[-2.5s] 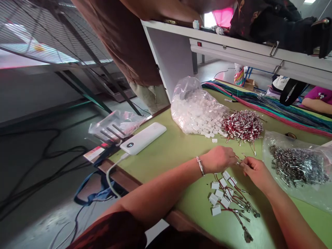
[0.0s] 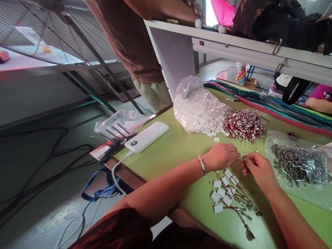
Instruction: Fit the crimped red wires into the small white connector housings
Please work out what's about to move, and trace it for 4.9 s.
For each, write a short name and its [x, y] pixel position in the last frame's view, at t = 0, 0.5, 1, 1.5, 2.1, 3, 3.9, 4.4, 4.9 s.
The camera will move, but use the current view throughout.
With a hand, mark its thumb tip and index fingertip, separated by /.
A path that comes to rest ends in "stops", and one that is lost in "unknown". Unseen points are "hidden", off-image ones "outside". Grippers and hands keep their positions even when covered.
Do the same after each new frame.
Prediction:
red crimped wire: [241, 158] [240, 156] [242, 155] [243, 153] [242, 157] [241, 161] [233, 185] stops
small white connector housing: [216, 139] [216, 139] [219, 141] [235, 151] [237, 152] [237, 160] [225, 179] stops
red crimped wire: hidden hidden [232, 151] hidden hidden hidden [235, 153] [238, 150] [235, 142]
left hand: [238, 158]/[238, 157] [239, 160]/[240, 163] [219, 143]/[217, 142] [238, 156]/[238, 151] [238, 151]/[236, 150] [242, 162]/[239, 159] [232, 153]/[234, 151] [243, 153]/[243, 155] [236, 140]/[238, 144]
right hand: [242, 158]/[243, 162] [244, 163]/[237, 156] [246, 158]/[244, 160] [248, 157]/[245, 156] [247, 158]/[247, 166] [243, 162]/[242, 166] [241, 166]/[242, 174] [242, 160]/[242, 164] [277, 153]/[278, 154]

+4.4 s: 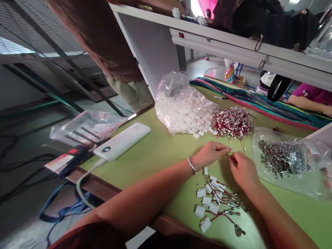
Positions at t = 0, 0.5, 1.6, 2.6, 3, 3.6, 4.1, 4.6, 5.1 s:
red crimped wire: [226, 149] [223, 141] [228, 154] [231, 162] [229, 161] [229, 158] [229, 155] stops
small white connector housing: hidden hidden hidden hidden hidden [197, 136] [198, 134] [209, 142] [225, 152]
left hand: [231, 151]/[232, 153] [224, 139]/[226, 142] [230, 155]/[229, 162] [226, 163]/[225, 167] [227, 162]/[225, 166] [225, 160]/[226, 163] [196, 136]/[198, 136] [208, 143]/[210, 143] [229, 149]/[226, 151]
right hand: [231, 158]/[231, 163] [264, 149]/[266, 149] [234, 156]/[231, 157] [232, 162]/[234, 167] [232, 163]/[235, 171] [237, 164]/[233, 161] [234, 157]/[233, 163] stops

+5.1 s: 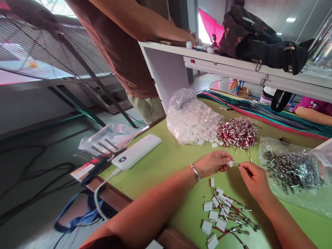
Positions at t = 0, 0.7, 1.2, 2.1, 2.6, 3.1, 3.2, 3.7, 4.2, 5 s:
red crimped wire: [236, 165] [237, 167] [235, 172] [234, 196] stops
small white connector housing: [230, 163] [233, 167] [232, 173] [224, 188] stops
red crimped wire: [230, 163] [230, 163] [230, 163] [235, 165] [234, 159] [236, 163] [236, 163] [234, 163] [233, 172] [232, 170]
left hand: [234, 160]/[232, 162] [235, 164]/[233, 165] [237, 173]/[233, 172] [231, 163]/[231, 166] [237, 159]/[236, 162] [236, 166]/[235, 171] [236, 167]/[234, 172] [236, 167]/[232, 173] [229, 173]/[230, 173] [235, 172]/[234, 174]
right hand: [241, 168]/[239, 171] [241, 170]/[240, 176] [237, 174]/[237, 179] [245, 164]/[244, 166] [237, 169]/[238, 173] [243, 166]/[241, 166] [242, 166]/[240, 166] [241, 167]/[240, 171] [239, 171]/[242, 179] [239, 173]/[232, 170]

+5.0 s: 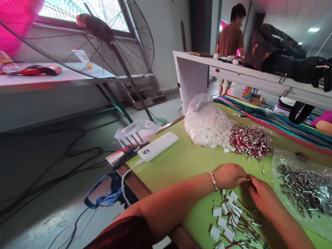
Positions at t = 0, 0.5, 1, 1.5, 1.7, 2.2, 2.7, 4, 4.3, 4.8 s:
red crimped wire: [247, 178] [247, 174] [249, 174] [246, 177] [247, 176] [250, 179] [253, 190] [254, 200] stops
small white connector housing: hidden [226, 150] [228, 156] [242, 172] [241, 171] [245, 178] [242, 183] [239, 192] stops
red crimped wire: [261, 167] [261, 167] [261, 167] [261, 167] [261, 167] [261, 167] [262, 165] [250, 172] [249, 176] [249, 176]
left hand: [247, 181]/[246, 183] [228, 151]/[227, 154] [228, 158]/[228, 158] [245, 170]/[246, 170] [244, 168]/[244, 167] [251, 176]/[245, 177] [247, 188]/[245, 185] [247, 173]/[247, 178] [246, 175]/[245, 178] [245, 174]/[244, 175]
right hand: [251, 183]/[243, 179] [251, 178]/[249, 181] [251, 177]/[250, 181] [248, 180]/[246, 184] [250, 180]/[249, 184] [249, 181]/[249, 188] [261, 170]/[259, 171] [255, 174]/[254, 176] [252, 178]/[252, 184] [254, 178]/[256, 186]

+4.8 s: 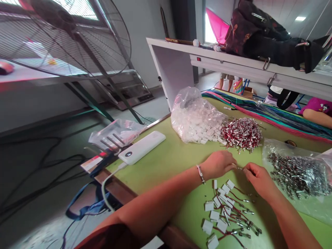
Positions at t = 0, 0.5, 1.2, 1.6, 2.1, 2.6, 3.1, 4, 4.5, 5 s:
red crimped wire: [240, 167] [234, 163] [239, 164] [241, 162] [239, 166] [239, 169] [242, 195] stops
small white connector housing: hidden hidden [216, 140] [233, 158] [234, 162] [235, 170] [232, 190] [230, 185] stops
tangle of red crimped wires: [241, 133] [241, 133] [241, 133] [241, 133] [241, 133] [241, 133] [241, 133] [241, 133] [246, 134] [250, 138]
left hand: [236, 167]/[235, 167] [230, 154]/[232, 154] [218, 141]/[220, 143] [236, 160]/[234, 161] [235, 160]/[235, 159] [240, 170]/[236, 168] [238, 189]/[231, 188] [218, 155]/[218, 155] [238, 142]/[237, 129] [236, 134]/[238, 129]
right hand: [244, 170]/[246, 177] [241, 171]/[234, 166] [242, 168]/[240, 172] [244, 167]/[244, 172] [243, 168]/[243, 174] [241, 172]/[239, 176] [277, 161]/[279, 164] [274, 166]/[274, 168] stops

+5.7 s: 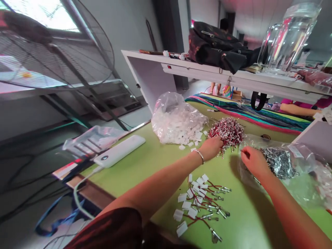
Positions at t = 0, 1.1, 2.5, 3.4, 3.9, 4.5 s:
left hand: [221, 146]/[221, 148] [223, 155]/[224, 156] [220, 156]/[221, 162] [218, 161]/[219, 166] [217, 157]/[219, 160] [207, 146]/[206, 147]
right hand: [242, 153]/[241, 155] [241, 170]/[240, 172] [223, 158]/[222, 160] [223, 163]/[223, 167] [230, 163]/[230, 168] [227, 162]/[226, 163]

